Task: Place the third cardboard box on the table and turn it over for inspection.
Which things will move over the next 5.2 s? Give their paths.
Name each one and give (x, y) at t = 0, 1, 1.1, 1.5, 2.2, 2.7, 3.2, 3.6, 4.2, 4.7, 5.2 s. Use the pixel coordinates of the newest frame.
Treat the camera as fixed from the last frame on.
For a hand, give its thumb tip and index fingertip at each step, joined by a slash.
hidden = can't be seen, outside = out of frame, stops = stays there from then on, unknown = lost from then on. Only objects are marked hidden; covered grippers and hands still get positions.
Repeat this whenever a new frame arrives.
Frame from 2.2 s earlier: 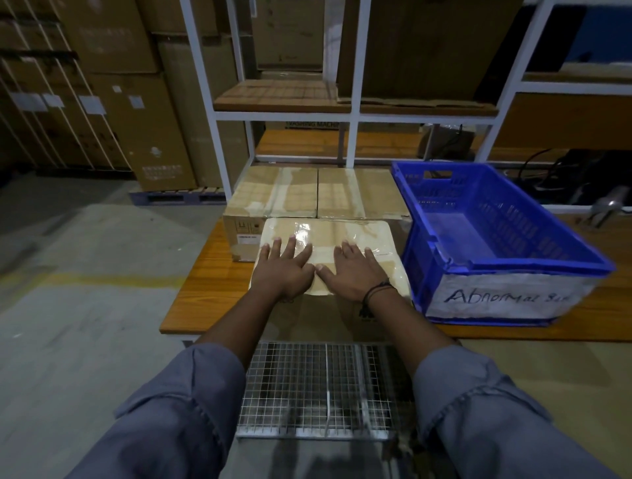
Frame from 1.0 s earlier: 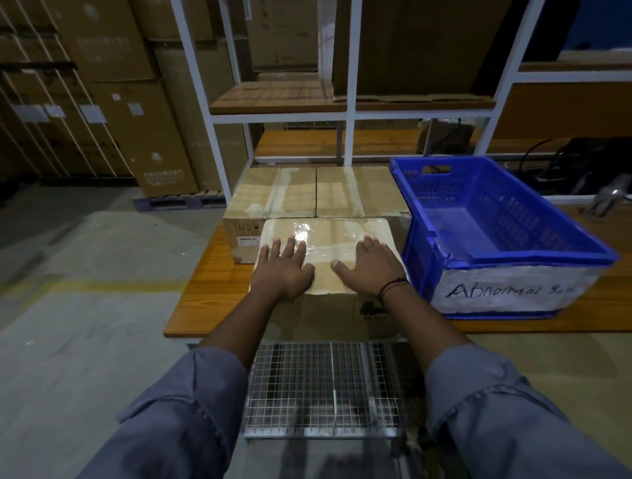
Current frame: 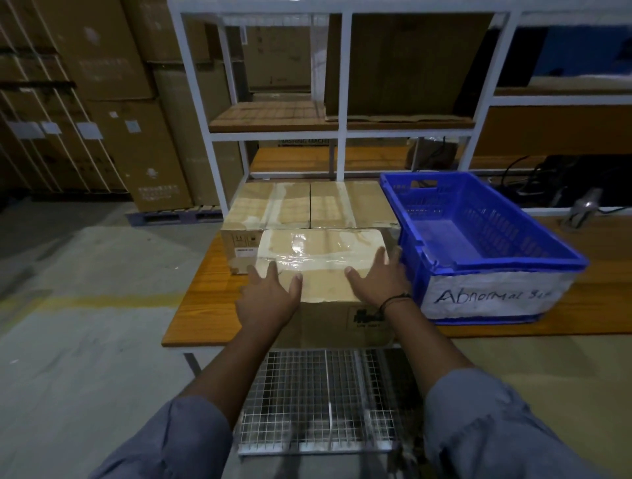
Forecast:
cardboard box with torn hole: (324, 284) (326, 290) (327, 289) (328, 290) (326, 290) (327, 290) (323, 291) (308, 282) (321, 256) (302, 263) (303, 264)
left hand: (297, 277)/(273, 269) (304, 251)/(303, 229) (304, 251)/(304, 229) (304, 253)/(305, 230) (303, 253)/(303, 229) (304, 253)/(304, 229) (300, 255)/(300, 232) (270, 249)/(269, 227) (274, 194)/(288, 190) (288, 212)/(278, 192) (289, 214)/(278, 194)
right hand: (353, 269)/(387, 253) (312, 250)/(322, 230) (305, 251)/(312, 229) (313, 252)/(326, 229) (330, 247)/(347, 225) (339, 246)/(360, 225) (356, 241)/(366, 230) (383, 266)/(365, 284) (360, 209)/(377, 202) (299, 215)/(310, 198) (304, 217)/(312, 197)

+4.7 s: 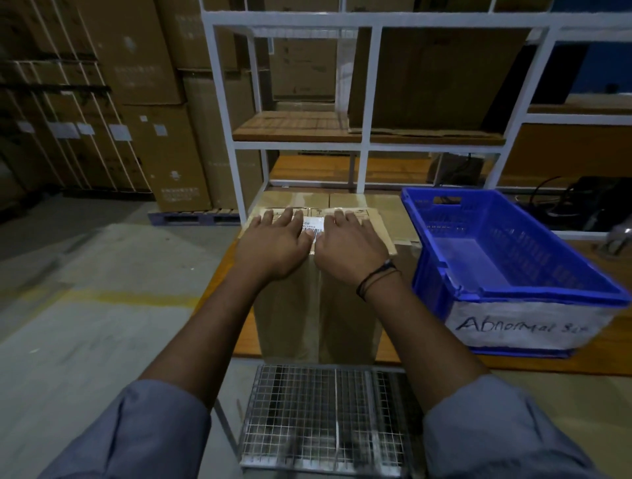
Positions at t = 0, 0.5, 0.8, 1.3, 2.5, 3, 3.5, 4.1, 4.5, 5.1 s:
cardboard box with torn hole: (318, 281) (319, 283) (318, 280) (320, 283) (297, 279) (325, 299) (328, 294) (325, 298) stops
left hand: (307, 229)/(298, 208) (308, 231)/(298, 210) (305, 230)/(296, 208) (309, 233)/(298, 209) (265, 227)/(263, 211) (269, 259)/(262, 248) (312, 260)/(308, 236) (307, 264)/(302, 239) (311, 269)/(305, 242) (300, 279)/(288, 245)
right hand: (319, 233)/(330, 215) (323, 235)/(332, 214) (330, 232)/(342, 213) (344, 235)/(358, 215) (372, 269)/(364, 283) (367, 269)/(389, 254) (317, 261)/(334, 241) (332, 263)/(356, 243) (335, 269)/(362, 247) (384, 260)/(393, 257)

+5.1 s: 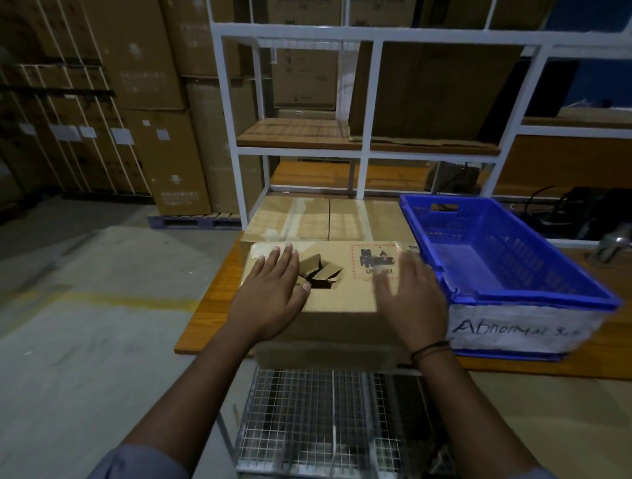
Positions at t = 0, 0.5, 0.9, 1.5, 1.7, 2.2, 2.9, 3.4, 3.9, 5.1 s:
cardboard box with torn hole: (331, 302) (305, 281) (342, 294) (340, 296) (338, 299) (339, 297) (346, 297) (343, 297) (310, 283) (328, 308)
left hand: (305, 280)/(293, 247) (272, 260)/(254, 236) (304, 247)/(293, 221) (328, 242)/(321, 218) (325, 246)/(318, 222) (324, 246)/(318, 222) (327, 246)/(321, 222) (323, 245)/(318, 222) (271, 242)/(261, 225) (301, 290)/(281, 264)
right hand: (386, 263)/(395, 261) (384, 272)/(381, 270) (386, 258)/(393, 237) (338, 247)/(346, 226) (335, 252)/(342, 228) (347, 251)/(354, 227) (367, 250)/(372, 228) (384, 238)/(381, 230) (397, 306)/(379, 314) (308, 294)/(317, 273)

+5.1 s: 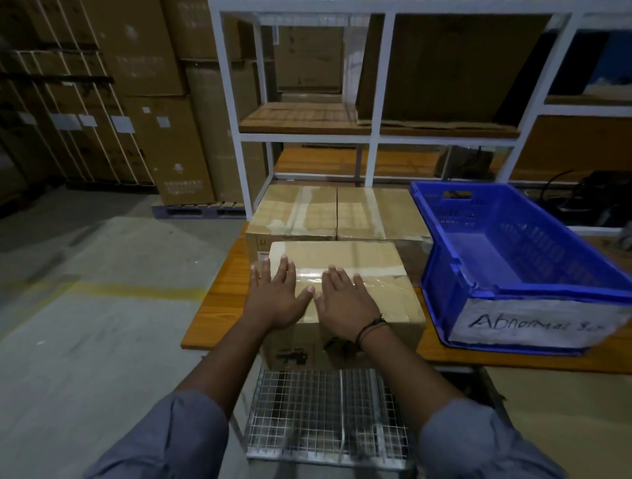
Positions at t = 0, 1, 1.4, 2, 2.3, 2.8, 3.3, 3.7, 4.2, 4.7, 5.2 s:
cardboard box with torn hole: (339, 304) (336, 306) (336, 303) (335, 306) (336, 306) (336, 307) (340, 307) (344, 247) (364, 241) (365, 222) (379, 209)
left hand: (310, 285)/(290, 258) (311, 287)/(291, 260) (310, 285)/(290, 258) (310, 287)/(290, 259) (312, 286)/(291, 260) (310, 287)/(290, 261) (243, 286)/(265, 294) (268, 308)/(283, 309) (276, 293)/(286, 289) (270, 271)/(289, 267) (311, 212)/(304, 183)
right hand: (318, 290)/(327, 268) (330, 294)/(343, 271) (338, 292)/(354, 269) (345, 297)/(363, 271) (352, 297)/(368, 270) (349, 301)/(368, 272) (357, 334)/(367, 298) (403, 259)/(401, 259) (357, 319)/(393, 252) (340, 291)/(383, 226) (456, 192)/(442, 191)

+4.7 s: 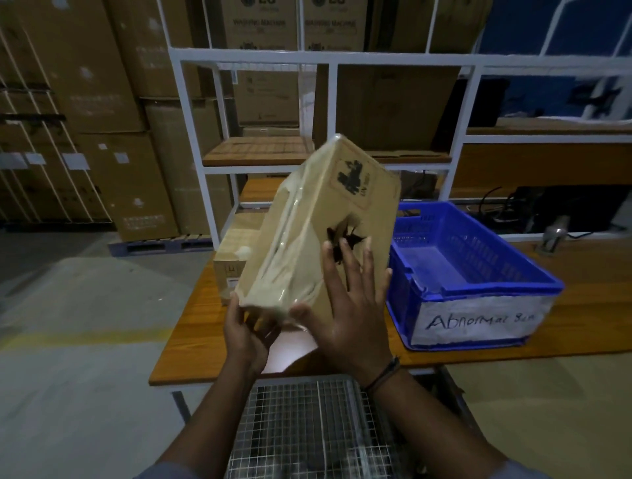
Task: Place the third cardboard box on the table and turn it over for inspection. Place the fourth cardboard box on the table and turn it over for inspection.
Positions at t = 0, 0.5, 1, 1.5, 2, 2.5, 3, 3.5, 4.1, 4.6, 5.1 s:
cardboard box with torn hole: (321, 237) (335, 226) (399, 204) (440, 189) (441, 182) (429, 204) (422, 216) (422, 213) (428, 217) stops
left hand: (237, 291)/(256, 286) (272, 232)/(264, 206) (345, 208)/(338, 184) (406, 191)/(396, 173) (429, 176)/(409, 147) (433, 199)/(418, 173) (409, 202)/(402, 186) (405, 209)/(405, 178) (408, 218)/(400, 193) (369, 220)/(356, 193) (291, 294)/(268, 264)
right hand: (300, 298)/(334, 238) (391, 206)/(381, 206) (460, 179)/(447, 182) (489, 160)/(481, 178) (481, 146)/(491, 151) (459, 171)/(461, 172) (425, 193)/(431, 186) (416, 206)/(435, 179) (419, 206)/(430, 186) (373, 208)/(387, 181) (300, 283)/(314, 249)

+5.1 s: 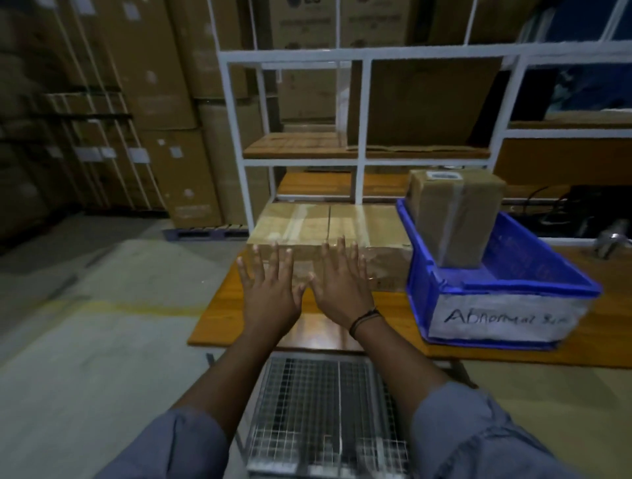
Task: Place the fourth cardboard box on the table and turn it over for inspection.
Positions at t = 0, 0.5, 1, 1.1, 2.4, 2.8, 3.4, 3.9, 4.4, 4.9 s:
taped cardboard box with long shipping label: hidden hidden outside outside outside outside outside outside (231, 353) (310, 331)
left hand: (302, 283)/(284, 253) (202, 366)/(182, 336) outside outside outside outside outside outside (202, 342)/(142, 339) (288, 331)/(241, 313)
right hand: (311, 272)/(327, 241) (208, 354)/(224, 314) outside outside outside outside outside outside/(55, 432) (219, 340)/(239, 306) (296, 326)/(310, 298)

